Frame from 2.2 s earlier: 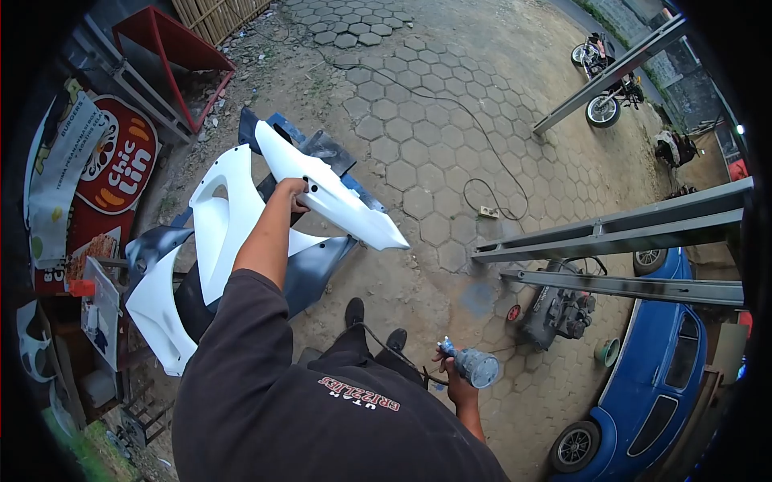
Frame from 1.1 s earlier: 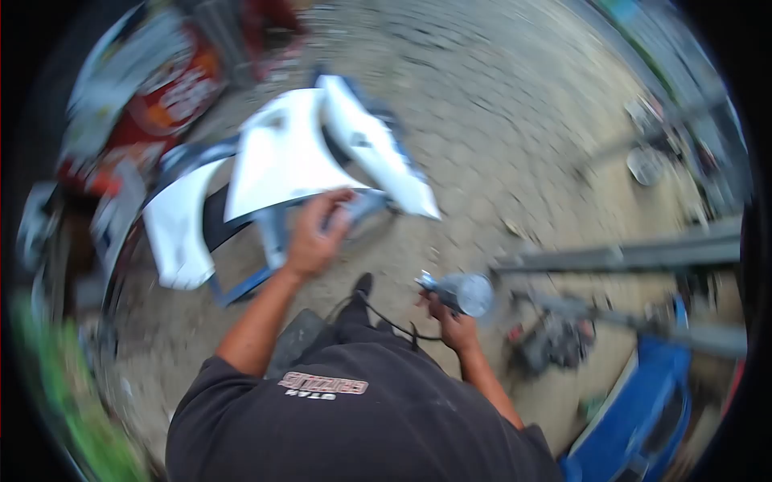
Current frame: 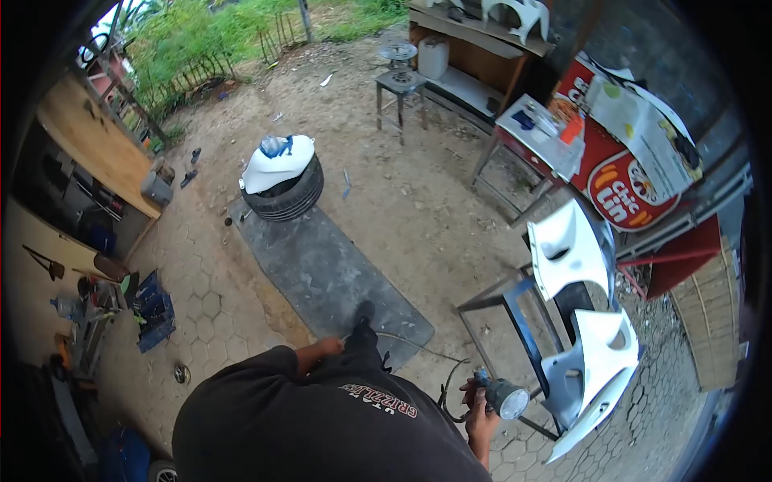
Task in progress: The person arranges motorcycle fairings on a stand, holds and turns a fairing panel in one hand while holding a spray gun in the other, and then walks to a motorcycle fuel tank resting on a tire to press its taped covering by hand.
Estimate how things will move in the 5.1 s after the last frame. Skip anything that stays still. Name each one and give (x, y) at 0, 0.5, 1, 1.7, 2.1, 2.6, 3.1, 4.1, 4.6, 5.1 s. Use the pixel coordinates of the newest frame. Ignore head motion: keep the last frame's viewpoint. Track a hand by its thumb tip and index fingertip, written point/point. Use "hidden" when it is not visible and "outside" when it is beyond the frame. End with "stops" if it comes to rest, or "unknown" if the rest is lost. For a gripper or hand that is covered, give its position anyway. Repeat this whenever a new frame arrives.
paint spray gun with cup: (497, 396) (420, 202) (352, 100) (356, 98) (323, 100) (311, 109) (295, 128) stops
left hand: (342, 348)/(340, 350) (302, 254)/(302, 252) (353, 157)/(357, 141) (290, 189)/(291, 187) (246, 197)/(246, 199) (256, 189)/(257, 191) (242, 204)/(242, 206) stops
right hand: (483, 387)/(475, 381) (395, 202)/(399, 195) (334, 104)/(329, 104) (352, 99)/(350, 110) (319, 101)/(317, 111) (307, 110)/(305, 119) (289, 130)/(289, 139) (290, 135)/(294, 145) stops

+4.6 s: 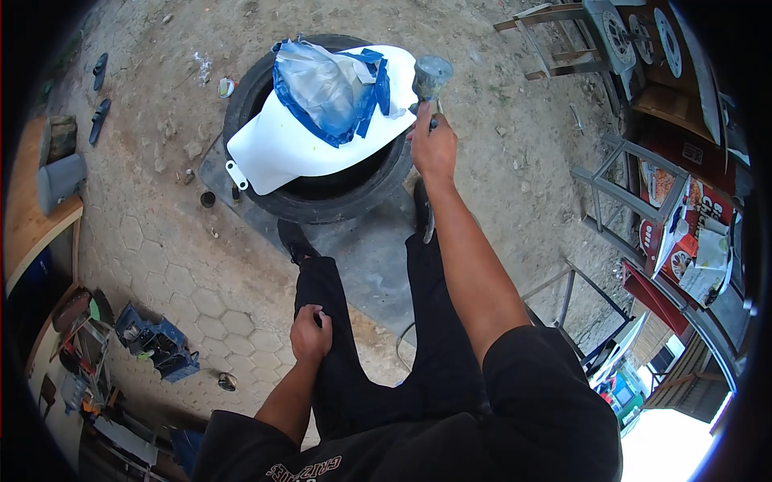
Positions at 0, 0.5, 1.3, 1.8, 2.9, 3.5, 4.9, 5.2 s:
paint spray gun with cup: (429, 82) (432, 70) (427, 75) (430, 68) (331, 130) (328, 127) (338, 131) (337, 130)
right hand: (423, 105)/(421, 126) (423, 92)/(422, 112) (422, 95)/(417, 117) (424, 89)/(420, 109) (340, 145)/(352, 156) (340, 145)/(359, 158) (351, 148)/(369, 161) (352, 146)/(371, 158)

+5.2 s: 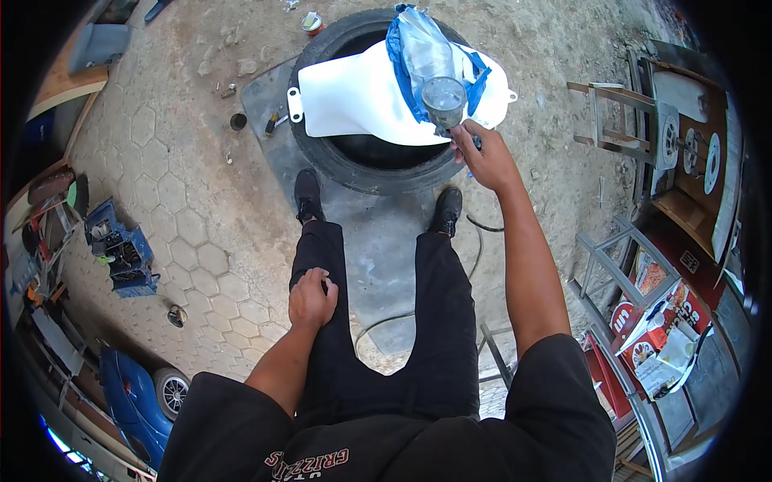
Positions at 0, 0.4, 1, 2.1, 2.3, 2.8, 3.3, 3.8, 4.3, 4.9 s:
paint spray gun with cup: (444, 106) (440, 109) (428, 71) (413, 65) (413, 57) (419, 71) (418, 67) (431, 140) (370, 191) (348, 229)
left hand: (328, 281)/(324, 275) (327, 281)/(324, 274) (326, 281)/(323, 275) (323, 280)/(320, 274) (322, 279)/(319, 274) (321, 281)/(317, 274) (317, 281)/(314, 274) (297, 269)/(295, 262) (277, 257)/(276, 251) (273, 248)/(271, 242)
right hand: (454, 126)/(458, 146) (451, 130)/(456, 148) (432, 96)/(432, 117) (418, 86)/(425, 115) (416, 78)/(422, 105) (422, 94)/(429, 121) (418, 89)/(423, 114) (419, 149)/(411, 161) (354, 199)/(354, 196) (351, 234)/(347, 219)

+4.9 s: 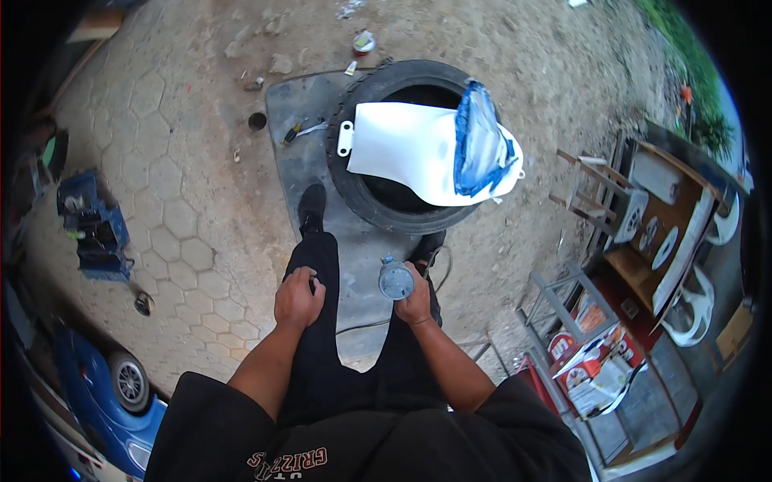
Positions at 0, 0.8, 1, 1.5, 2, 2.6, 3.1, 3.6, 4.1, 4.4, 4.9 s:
paint spray gun with cup: (396, 280) (382, 403) (362, 422) (321, 458) (254, 474) (249, 394) (302, 256) hidden hidden hidden (154, 13)
left hand: (316, 281)/(312, 274) (196, 329)/(189, 318) (159, 330)/(154, 318) (137, 332)/(136, 312) (72, 245)/(79, 234) (50, 122)/(57, 119) unknown
right hand: (398, 284)/(395, 270) (373, 409)/(388, 397) (353, 429)/(363, 419) (312, 461)/(314, 454) (241, 475)/(239, 457) (223, 392)/(221, 359) (249, 237)/(262, 196) unknown

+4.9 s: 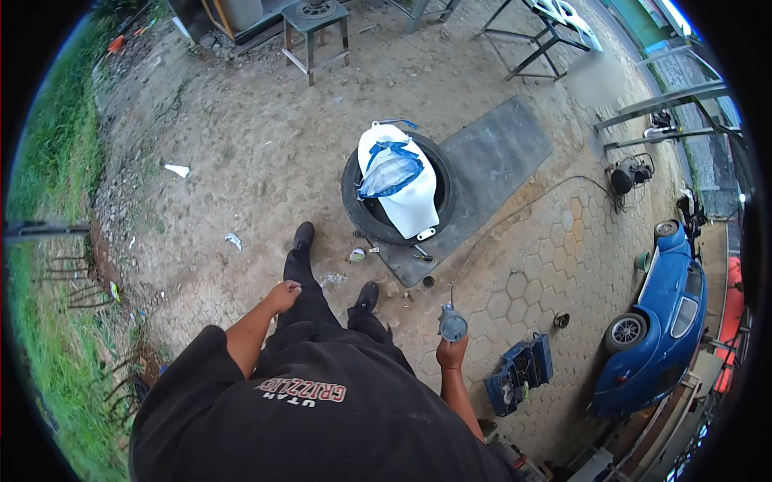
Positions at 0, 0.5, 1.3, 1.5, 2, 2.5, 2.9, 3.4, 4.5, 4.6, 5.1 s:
paint spray gun with cup: (452, 324) (402, 276) (465, 266) (477, 282) (461, 294) (457, 281) (467, 273) (466, 283) (404, 252) (398, 246) (383, 237)
left hand: (300, 289)/(298, 286) (271, 225)/(272, 224) (326, 301)/(303, 273) (322, 302)/(308, 267) (321, 287)/(311, 250) (325, 284)/(314, 250) (335, 292)/(320, 263) (333, 294)/(323, 267) (303, 257)/(298, 250) (299, 255)/(297, 248) (357, 160)/(356, 148)
right hand: (445, 330)/(446, 317) (406, 283)/(409, 266) (460, 266)/(453, 266) (471, 278)/(461, 276) (456, 289)/(449, 283) (455, 279)/(449, 276) (466, 273)/(460, 272) (462, 279)/(455, 279) (396, 249)/(396, 243) (390, 243)/(390, 238) (376, 235)/(372, 232)

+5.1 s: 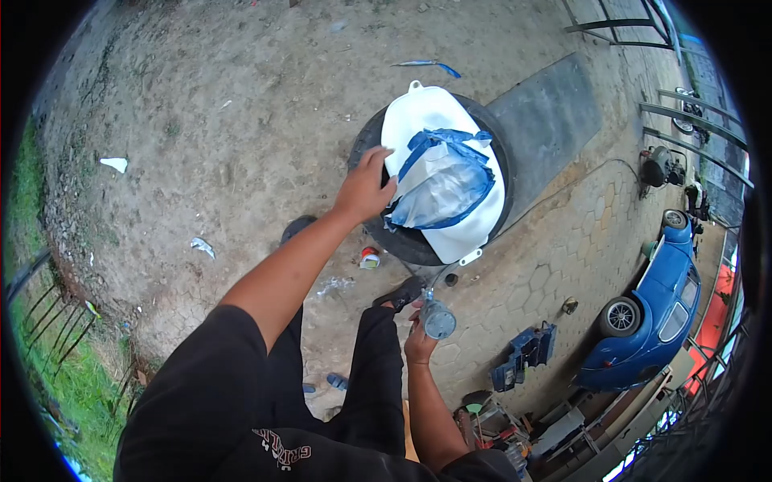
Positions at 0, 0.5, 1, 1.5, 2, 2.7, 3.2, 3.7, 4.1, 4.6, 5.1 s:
paint spray gun with cup: (434, 318) (446, 321) (457, 322) (458, 334) (456, 340) (459, 316) (463, 321) (460, 329) (457, 333) (459, 337) (465, 341)
plastic masking cover with blue tape: (442, 181) (450, 183) (444, 183) (433, 181) (451, 172) (463, 184) (455, 179) (456, 171) (459, 172) (467, 176) (471, 180)
left hand: (395, 180)/(390, 151) (439, 175)/(442, 149) (422, 166)/(419, 136) (410, 209)/(406, 217) (431, 162)/(429, 165) (460, 224)/(465, 176) (454, 223)/(461, 171) (440, 227)/(468, 183) (445, 227)/(465, 180) (446, 229)/(463, 180) (441, 221)/(462, 181)
right hand: (422, 313)/(416, 305) (436, 315)/(433, 308) (448, 316)/(443, 309) (448, 326)/(444, 320) (448, 333)/(445, 325) (448, 315)/(441, 311) (452, 322)/(448, 315) (452, 327)/(451, 319) (451, 333)/(449, 326) (454, 337)/(459, 328) (465, 343)/(469, 340)

